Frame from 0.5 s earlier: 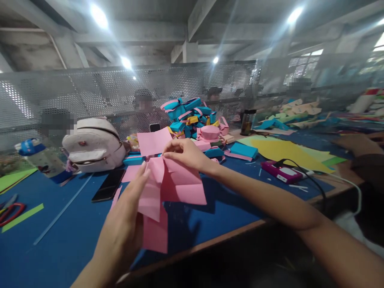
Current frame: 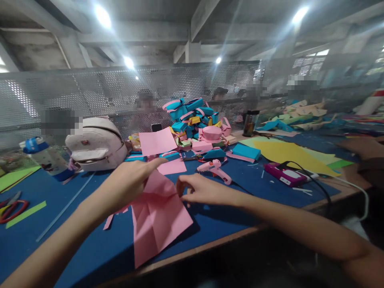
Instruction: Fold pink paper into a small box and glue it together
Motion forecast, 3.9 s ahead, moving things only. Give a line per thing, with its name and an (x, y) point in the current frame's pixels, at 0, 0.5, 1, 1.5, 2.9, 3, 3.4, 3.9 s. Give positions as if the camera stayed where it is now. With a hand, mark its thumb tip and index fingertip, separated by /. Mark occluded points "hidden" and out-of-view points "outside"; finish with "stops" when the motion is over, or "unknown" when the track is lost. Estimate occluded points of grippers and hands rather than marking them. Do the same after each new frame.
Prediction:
creased pink paper sheet: (159, 212) (163, 219) (160, 192) (161, 192) (162, 197) (161, 198) (158, 197) (157, 197)
left hand: (138, 175)/(164, 159) (163, 184)/(180, 172) (164, 206)/(177, 199) (173, 208)/(180, 209) (162, 231)/(179, 215) (163, 232)/(179, 216) (171, 255)/(180, 217) (174, 252)/(182, 220)
right hand: (186, 198)/(179, 195) (189, 197)/(184, 199) (193, 204)/(183, 202) (195, 206)/(184, 204) (187, 191)/(181, 177) (180, 186)/(177, 158) (167, 187)/(163, 173) (167, 199)/(165, 173)

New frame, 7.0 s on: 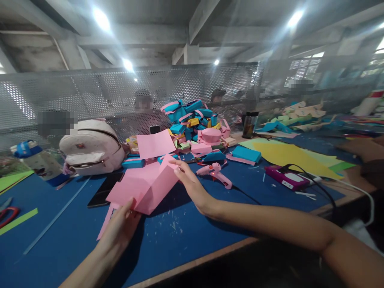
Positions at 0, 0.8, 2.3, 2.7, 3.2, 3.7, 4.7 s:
creased pink paper sheet: (146, 187) (162, 207) (163, 220) (167, 221) (167, 222) (163, 214) (168, 220)
right hand: (176, 170)/(171, 162) (176, 187)/(185, 189) (177, 195)/(177, 196) (175, 197)/(180, 198) (175, 198)/(180, 198) (178, 193)/(181, 195) (176, 196)/(179, 196)

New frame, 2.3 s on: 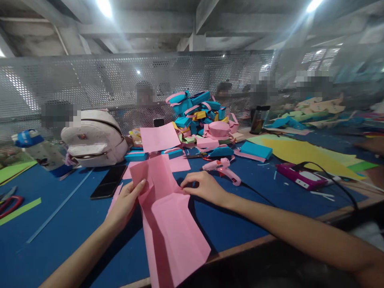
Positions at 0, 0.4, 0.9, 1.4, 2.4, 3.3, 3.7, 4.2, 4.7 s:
creased pink paper sheet: (168, 214) (172, 216) (172, 217) (168, 209) (173, 215) (174, 217) (174, 219) (172, 222) (173, 223)
left hand: (149, 180)/(152, 179) (152, 181)/(156, 181) (151, 180)/(156, 181) (145, 179)/(141, 187) (150, 180)/(156, 179) (150, 181)/(156, 181) (152, 183)/(155, 188) (154, 184)/(156, 189) (157, 188)/(158, 191)
right hand: (183, 189)/(182, 191) (180, 192)/(186, 193) (180, 192)/(186, 193) (184, 187)/(186, 189) (181, 191)/(185, 191) (180, 190)/(180, 193) (179, 191)/(178, 193) (167, 190)/(168, 190) (163, 191)/(164, 187)

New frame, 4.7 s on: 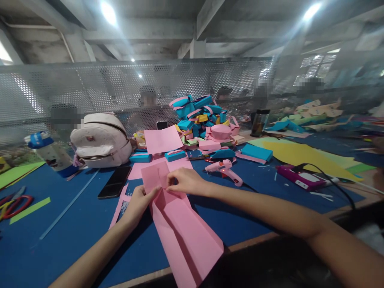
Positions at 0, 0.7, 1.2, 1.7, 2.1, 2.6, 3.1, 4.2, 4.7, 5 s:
creased pink paper sheet: (179, 221) (171, 228) (146, 222) (145, 223) (147, 222) (164, 205) (163, 199) (179, 195) stops
left hand: (163, 187)/(164, 191) (169, 187)/(163, 181) (174, 193)/(177, 187) (179, 192)/(182, 188) (177, 180)/(181, 179) (161, 187)/(173, 180) (160, 208)/(166, 180) (177, 189)/(190, 179) (176, 189)/(187, 180) (173, 187)/(186, 177)
right hand: (168, 190)/(170, 187) (169, 196)/(166, 184) (182, 188)/(174, 179) (177, 210)/(171, 205) (182, 207)/(181, 206) (189, 206)/(183, 208) (196, 210)/(189, 212) (199, 207)/(196, 218) (198, 216)/(202, 218) (194, 225)/(194, 223)

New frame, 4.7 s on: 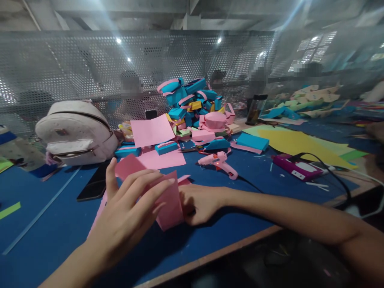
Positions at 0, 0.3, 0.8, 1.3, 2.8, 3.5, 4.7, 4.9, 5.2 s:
creased pink paper sheet: (165, 200) (166, 199) (166, 173) (168, 176) (164, 170) (171, 179) (171, 175) (166, 169) (166, 167)
left hand: (158, 196)/(172, 183) (155, 192)/(171, 180) (159, 203)/(151, 201) (160, 202)/(151, 219) (158, 200)/(162, 221) (161, 200)/(164, 224) (152, 194)/(158, 216) (150, 191)/(152, 217) (153, 197)/(156, 205)
right hand: (187, 218)/(192, 221) (183, 230)/(182, 229) (158, 195)/(156, 197) (159, 197)/(160, 201) (161, 201)/(157, 200) (159, 202)/(163, 203) (159, 206)/(158, 197) (160, 204)/(156, 193) (166, 191)/(164, 190)

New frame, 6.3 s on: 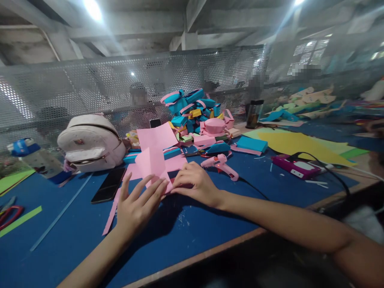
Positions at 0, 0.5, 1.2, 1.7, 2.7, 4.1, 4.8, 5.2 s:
creased pink paper sheet: (154, 168) (153, 168) (154, 173) (153, 174) (145, 172) (149, 173) stops
pink hot glue gun: (221, 164) (221, 164) (221, 164) (221, 164) (221, 164) (220, 164) (190, 185) (190, 185)
right hand: (171, 191)/(171, 190) (171, 190)/(173, 189) (172, 191)/(174, 189) (172, 193)/(174, 190) (177, 180)/(176, 181) (217, 171)/(215, 176) (191, 192)/(190, 200) (191, 192)/(191, 201)

